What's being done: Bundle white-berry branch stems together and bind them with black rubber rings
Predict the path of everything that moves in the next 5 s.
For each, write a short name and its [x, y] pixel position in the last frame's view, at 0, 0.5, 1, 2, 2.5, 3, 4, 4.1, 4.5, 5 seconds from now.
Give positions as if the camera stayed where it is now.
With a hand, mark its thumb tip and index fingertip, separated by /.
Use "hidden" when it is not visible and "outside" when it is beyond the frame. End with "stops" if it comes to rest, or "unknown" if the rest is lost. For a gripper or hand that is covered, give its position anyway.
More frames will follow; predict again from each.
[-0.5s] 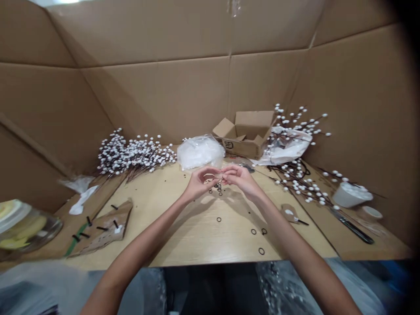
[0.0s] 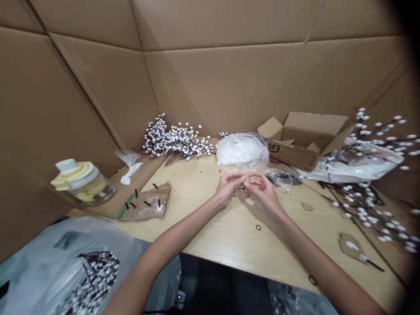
left hand: [247, 177]/[245, 176] [250, 180]/[247, 177] [248, 183]/[246, 178] [249, 179]/[253, 177] [250, 178]/[257, 180] [254, 179]/[255, 180] [248, 176]/[247, 172] [248, 177]/[247, 173] [248, 180]/[243, 186] [250, 180]/[246, 179]
right hand: [245, 184]/[250, 176] [253, 181]/[253, 179] [252, 182]/[252, 179] [247, 186]/[242, 184] [248, 186]/[245, 188] [249, 189]/[245, 194] [248, 184]/[245, 184] [249, 184]/[244, 184] [248, 187]/[244, 189] [251, 187]/[249, 191]

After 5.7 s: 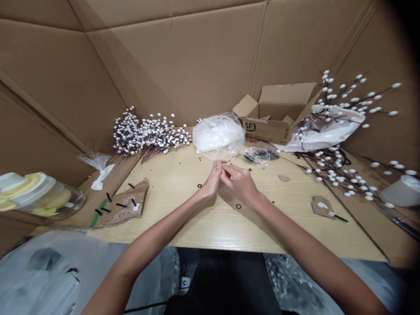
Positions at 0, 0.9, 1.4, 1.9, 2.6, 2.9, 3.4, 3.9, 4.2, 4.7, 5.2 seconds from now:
tan rubber finger cot: [219, 164] [217, 162] [215, 161] [219, 163] [217, 162] [217, 162] [223, 168] [232, 174] hidden hidden hidden
tan rubber finger cot: [283, 178] [283, 178] [283, 178] [283, 178] [283, 178] [283, 178] [283, 178] [275, 175] [234, 164] [224, 163] [223, 169]
right hand: [223, 171]/[222, 175] [219, 176]/[217, 179] [220, 170]/[215, 166] [224, 170]/[223, 178] [226, 169]/[221, 164] [228, 165]/[224, 160] [280, 155]/[272, 153] [267, 168]/[273, 172] [237, 167]/[238, 162] [226, 163]/[228, 163] [227, 173]/[227, 170]

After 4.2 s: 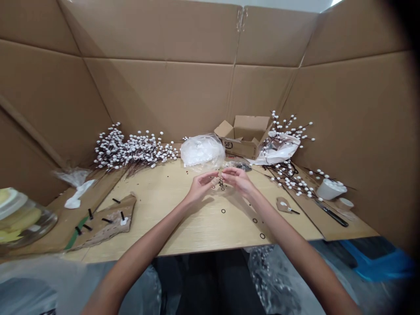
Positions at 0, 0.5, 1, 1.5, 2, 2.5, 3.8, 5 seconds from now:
tan rubber finger cot: [220, 173] [212, 173] [212, 178] [212, 177] [212, 176] [221, 181] [217, 175] [218, 175]
left hand: [219, 181]/[219, 174] [212, 175]/[214, 175] [213, 176]/[213, 177] [214, 177]/[214, 178] [215, 176]/[214, 178] [223, 186]/[223, 181] [211, 182]/[216, 179] [213, 181]/[217, 178]
right hand: [222, 176]/[223, 173] [214, 173]/[214, 174] [214, 181]/[214, 180] [213, 182]/[213, 179] [213, 185]/[215, 181] [222, 168]/[219, 173] [218, 177]/[219, 173] [218, 178]/[219, 174]

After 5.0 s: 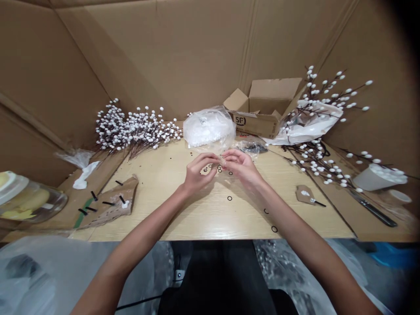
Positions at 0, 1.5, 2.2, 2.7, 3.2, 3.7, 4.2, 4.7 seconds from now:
left hand: [216, 166]/[220, 162] [222, 164]/[224, 157] [224, 166]/[227, 163] [222, 169]/[225, 168] [224, 166]/[225, 167] [231, 176]/[229, 180] [224, 161]/[225, 157] [222, 159]/[222, 157]
right hand: [221, 163]/[224, 157] [219, 163]/[222, 157] [222, 159]/[213, 149] [223, 158]/[215, 145] [221, 160]/[212, 150] [220, 160]/[211, 160] [221, 160]/[225, 164] [225, 159]/[226, 161]

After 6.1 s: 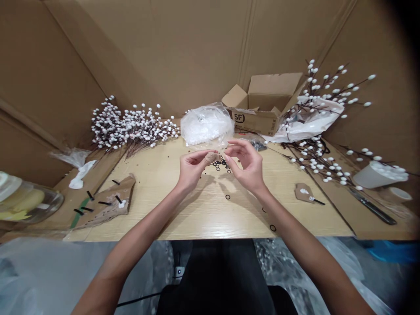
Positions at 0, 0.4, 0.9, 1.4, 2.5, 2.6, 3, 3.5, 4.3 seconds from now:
tan rubber finger cot: [215, 157] [218, 159] [218, 161] [220, 163] [228, 164] [227, 163] [230, 156] [233, 160] [235, 154]
left hand: [216, 155]/[216, 152] [219, 158]/[220, 153] [222, 160]/[223, 155] [223, 162]/[224, 157] [227, 166]/[232, 159] [227, 166]/[232, 159] [231, 161]/[232, 162] [235, 164]/[235, 162] [236, 160]/[232, 165]
right hand: [225, 158]/[228, 144] [222, 161]/[225, 143] [220, 160]/[222, 145] [220, 162]/[220, 148] [224, 156]/[209, 147] [224, 157]/[209, 148] [229, 152]/[212, 148] [234, 147]/[220, 139] [232, 149]/[223, 147]

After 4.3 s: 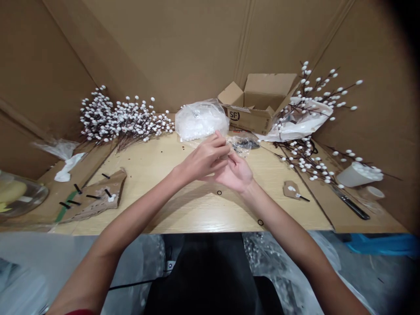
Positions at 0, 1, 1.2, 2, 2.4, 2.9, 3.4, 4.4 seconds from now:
tan rubber finger cot: [227, 151] [217, 153] [213, 154] [218, 158] [221, 153] [218, 157] [213, 163] [212, 166]
left hand: [228, 157]/[224, 162] [218, 156]/[219, 148] [217, 154]/[220, 156] [226, 172]/[231, 161] [223, 172]/[223, 143] [219, 155]/[216, 141] [118, 138]/[114, 143] [125, 133]/[121, 135]
right hand: [225, 146]/[216, 144] [218, 152]/[220, 156] [212, 156]/[215, 160] [214, 154]/[218, 150] [217, 153]/[220, 145] [220, 155]/[222, 150] [212, 157]/[213, 155] [211, 158]/[211, 158]

